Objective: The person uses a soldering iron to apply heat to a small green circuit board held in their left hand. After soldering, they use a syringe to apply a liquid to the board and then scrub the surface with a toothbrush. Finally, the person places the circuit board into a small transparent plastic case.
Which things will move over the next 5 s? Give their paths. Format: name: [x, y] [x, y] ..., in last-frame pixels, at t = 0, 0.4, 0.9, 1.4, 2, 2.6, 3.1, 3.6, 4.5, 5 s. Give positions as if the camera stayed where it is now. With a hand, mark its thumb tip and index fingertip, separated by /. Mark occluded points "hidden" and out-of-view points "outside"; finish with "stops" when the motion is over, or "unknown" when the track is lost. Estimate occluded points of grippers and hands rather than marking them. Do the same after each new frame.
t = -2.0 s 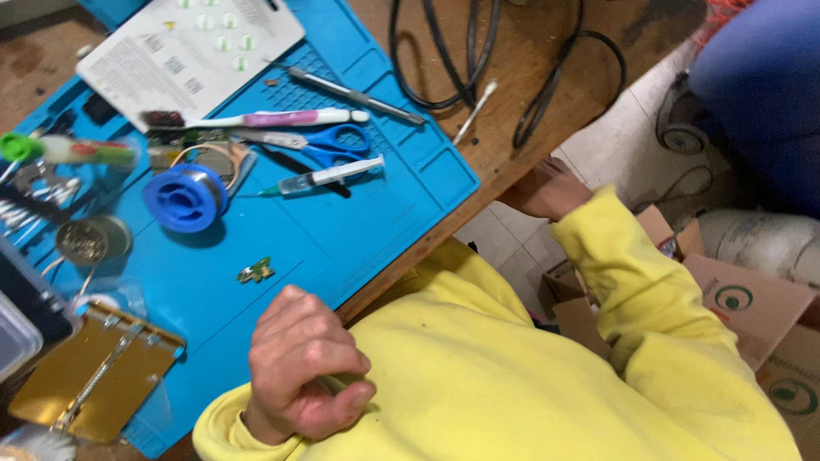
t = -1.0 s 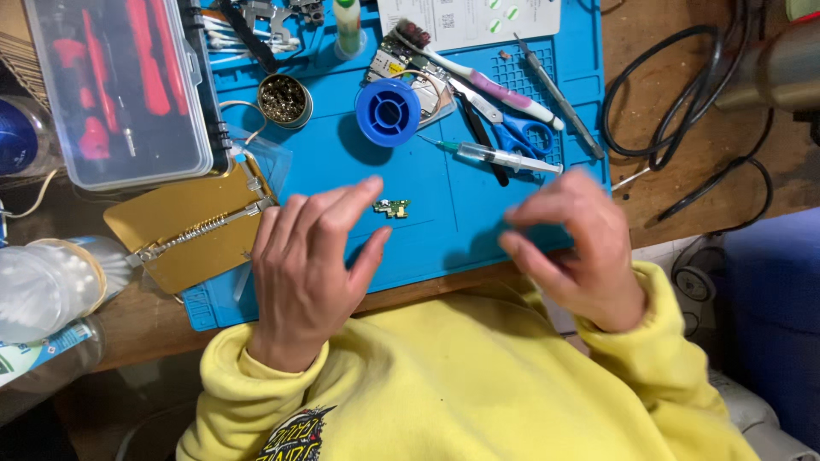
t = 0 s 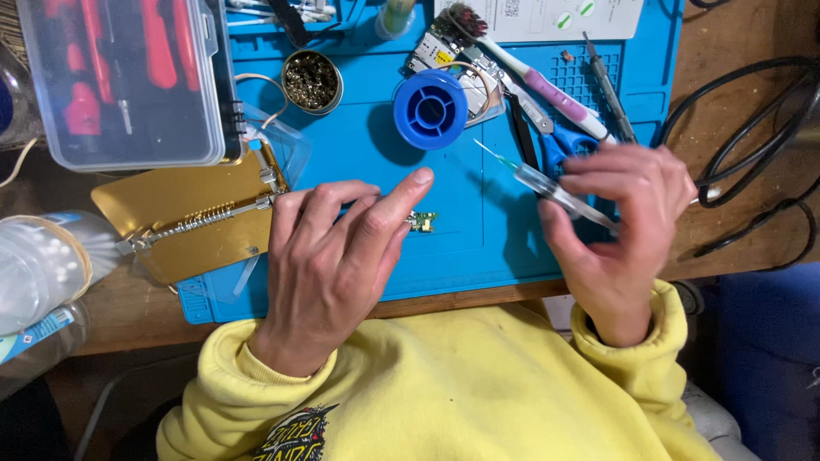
small green circuit board: [419, 222] [419, 221] hidden hidden hidden hidden hidden hidden [420, 239] [419, 237]
clear syringe with green needle hub: [564, 199] [576, 233] [557, 260] [547, 261] [541, 261] [545, 262] [545, 265] [545, 267] [510, 209] [511, 212]
left hand: [407, 206]/[425, 174] [423, 221]/[418, 172] [425, 199]/[429, 176] [406, 198]/[436, 185] [405, 200]/[437, 185] [406, 199]/[439, 186] [414, 197]/[438, 186] [414, 198]/[438, 186] [432, 233]/[434, 196] [424, 239]/[433, 201]
right hand: [541, 199]/[567, 183] [564, 242]/[607, 226] [549, 253]/[568, 244] [533, 249]/[551, 243] [525, 248]/[543, 243] [531, 250]/[550, 244] [533, 257]/[554, 248] [529, 258]/[553, 250] [526, 208]/[539, 203] [519, 136]/[553, 129]

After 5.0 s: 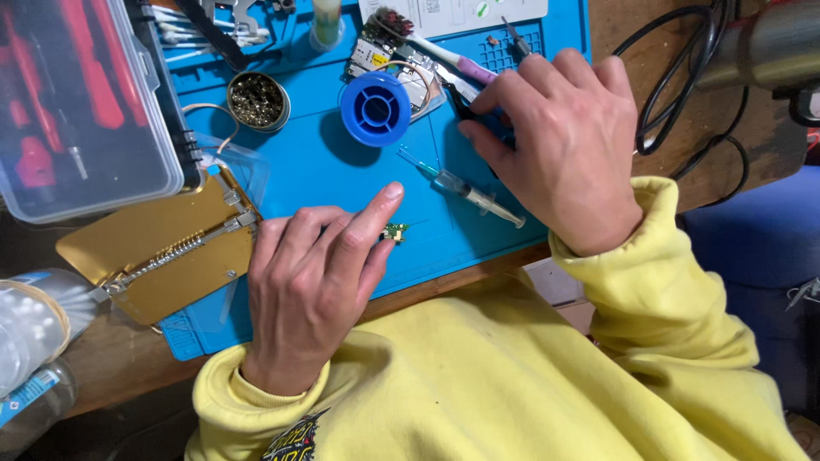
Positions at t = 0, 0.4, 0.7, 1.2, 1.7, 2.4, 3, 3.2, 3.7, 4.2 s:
black curved tweezers: [466, 118] [470, 116] [494, 109] [505, 157] [459, 232] [452, 231] [450, 232] [451, 231] [458, 225] [492, 208]
left hand: [394, 229]/[393, 189] [394, 235]/[393, 189] [394, 239]/[394, 189] [389, 228]/[392, 184] [391, 207]/[393, 179] [385, 202]/[393, 183] [387, 203]/[394, 183] [387, 201]/[394, 182] [389, 200]/[396, 185] [393, 206]/[399, 179]
right hand: [464, 119]/[491, 107] [481, 123]/[499, 120] [506, 125]/[522, 122] [494, 165]/[506, 136] [444, 233]/[447, 222] [432, 229]/[434, 217] [434, 229]/[436, 220] [434, 225]/[436, 216] [436, 216]/[438, 202] [473, 196]/[489, 190]

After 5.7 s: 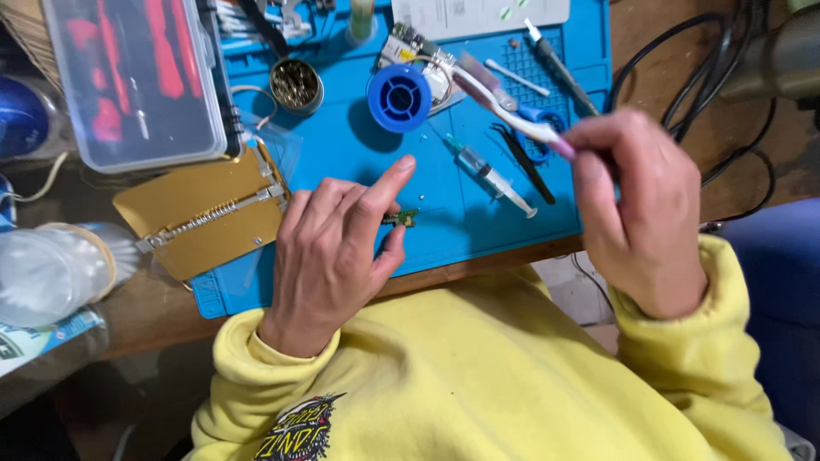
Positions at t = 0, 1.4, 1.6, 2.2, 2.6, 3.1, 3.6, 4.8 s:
pink and white toothbrush: [553, 141] [496, 229] [488, 228] [506, 226] [507, 235] [503, 231] stops
left hand: [394, 215]/[406, 161] [385, 212]/[400, 158] [387, 211]/[403, 159] [390, 210]/[404, 163] [402, 217]/[417, 175] stops
right hand: [585, 143]/[569, 148] [496, 230]/[510, 228] [488, 228]/[497, 225] [514, 229]/[519, 221] [502, 245]/[514, 234] [499, 234]/[511, 229] [505, 237]/[524, 235] [498, 237]/[515, 231]

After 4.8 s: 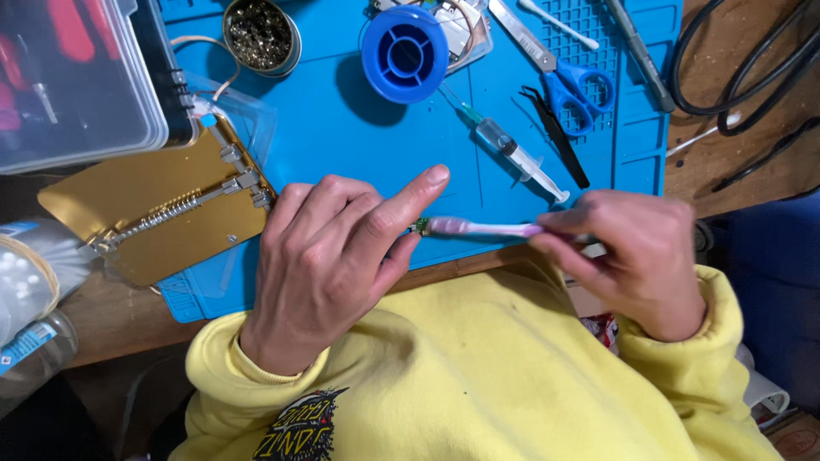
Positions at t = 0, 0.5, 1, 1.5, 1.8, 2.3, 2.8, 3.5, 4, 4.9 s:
small green circuit board: [418, 227] [420, 227] [419, 226] [418, 225] [418, 226] [422, 225] [420, 230] [410, 249] [413, 252] [422, 252]
pink and white toothbrush: [533, 230] [528, 224] [517, 236] [524, 236] [525, 235] [530, 224] [530, 225] [531, 243] [533, 247] [552, 236]
left hand: [412, 211]/[435, 173] [412, 212]/[434, 171] [410, 210]/[432, 172] [409, 211]/[435, 173] [412, 212]/[437, 176] [416, 215]/[434, 175] [411, 216]/[436, 173] [402, 233]/[442, 187] [408, 238]/[445, 194] [411, 236]/[444, 193]
right hand: [525, 241]/[545, 233] [519, 230]/[542, 222] [510, 244]/[531, 236] [515, 246]/[539, 232] [515, 248]/[542, 238] [523, 235]/[548, 231] [524, 235]/[550, 226] [525, 252]/[546, 247] [530, 256]/[553, 254] [546, 247]/[565, 239]

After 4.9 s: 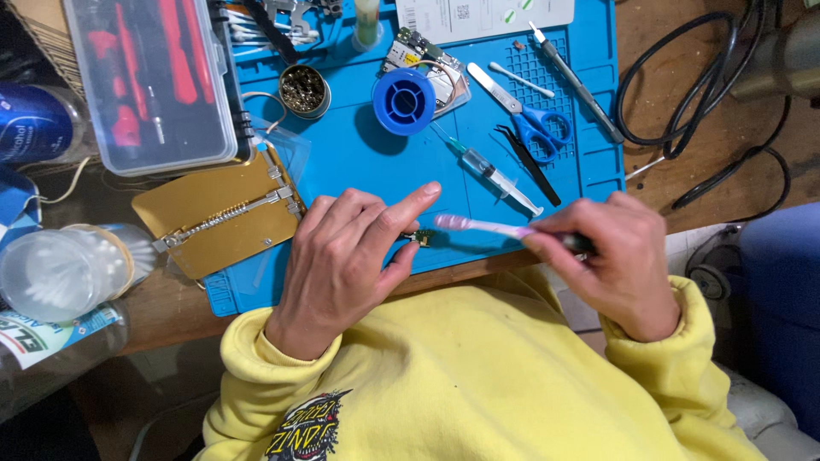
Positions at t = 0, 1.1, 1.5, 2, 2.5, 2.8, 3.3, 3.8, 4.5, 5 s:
small green circuit board: [418, 237] [434, 243] [436, 259] [465, 245] [464, 242] [464, 243] [462, 242] [469, 244] [489, 237] [484, 238]
pink and white toothbrush: [525, 233] [524, 153] stops
clear-lidded plastic tool case: [154, 69] [154, 69] [154, 69] [154, 69] [141, 47] [140, 52] [151, 89] [190, 155] [329, 244] [346, 245]
left hand: [410, 229]/[432, 188] [428, 235]/[434, 207] [432, 255]/[433, 209] [268, 128]/[113, 31] [232, 121]/[128, 39] [196, 116]/[133, 61] [85, 176]/[66, 113] [76, 243]/[57, 190] [244, 275]/[256, 223] [261, 308]/[264, 259]
right hand: [521, 240]/[537, 235] [470, 247]/[480, 229] [449, 254]/[458, 248] [478, 245]/[494, 249] [476, 243]/[489, 248] [477, 241]/[489, 249] [474, 243]/[487, 249] [483, 243]/[493, 252] [501, 244]/[514, 251] [494, 252]/[506, 250]

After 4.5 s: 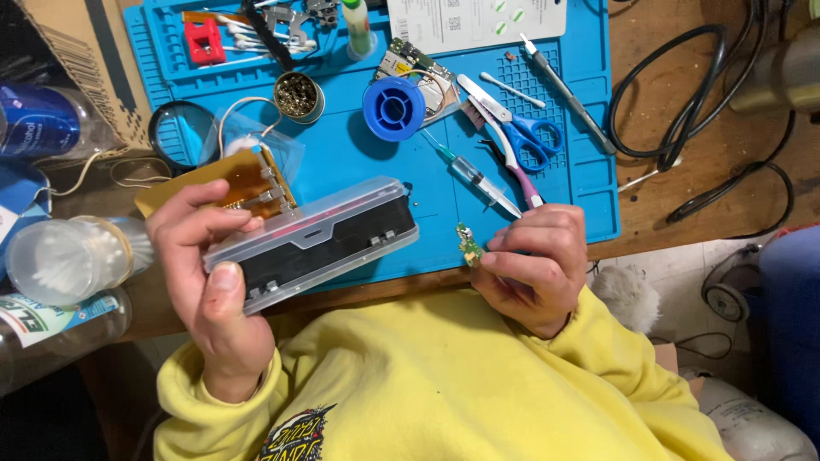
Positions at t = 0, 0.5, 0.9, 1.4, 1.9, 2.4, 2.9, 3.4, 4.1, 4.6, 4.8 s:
small green circuit board: [468, 245] [462, 244] [454, 227] [407, 223] [439, 212] [572, 206] [473, 267] [406, 283] [397, 272] [386, 278] [388, 278]
clear-lidded plastic tool case: [311, 245] [330, 245] [307, 237] [320, 211] [314, 215] [405, 271] [380, 245] [366, 252] [372, 250] [364, 252] [362, 253]
left hand: [220, 270]/[241, 222] [235, 302]/[247, 257] [315, 294]/[223, 262] [327, 278]/[239, 238] [312, 284]/[223, 238] [403, 351]/[364, 297] [382, 294]/[336, 261] [381, 284]/[342, 269] [373, 272]/[383, 270] [362, 304]/[355, 259] [358, 284]/[364, 246]
right hand: [480, 251]/[490, 258] [472, 259]/[482, 257] [464, 238]/[469, 245] [419, 224]/[427, 235] [452, 221]/[453, 231] [570, 209]/[594, 225] [473, 293]/[487, 294] [419, 295]/[427, 299] [398, 297]/[401, 282] [391, 302]/[394, 276] [390, 298]/[406, 272]

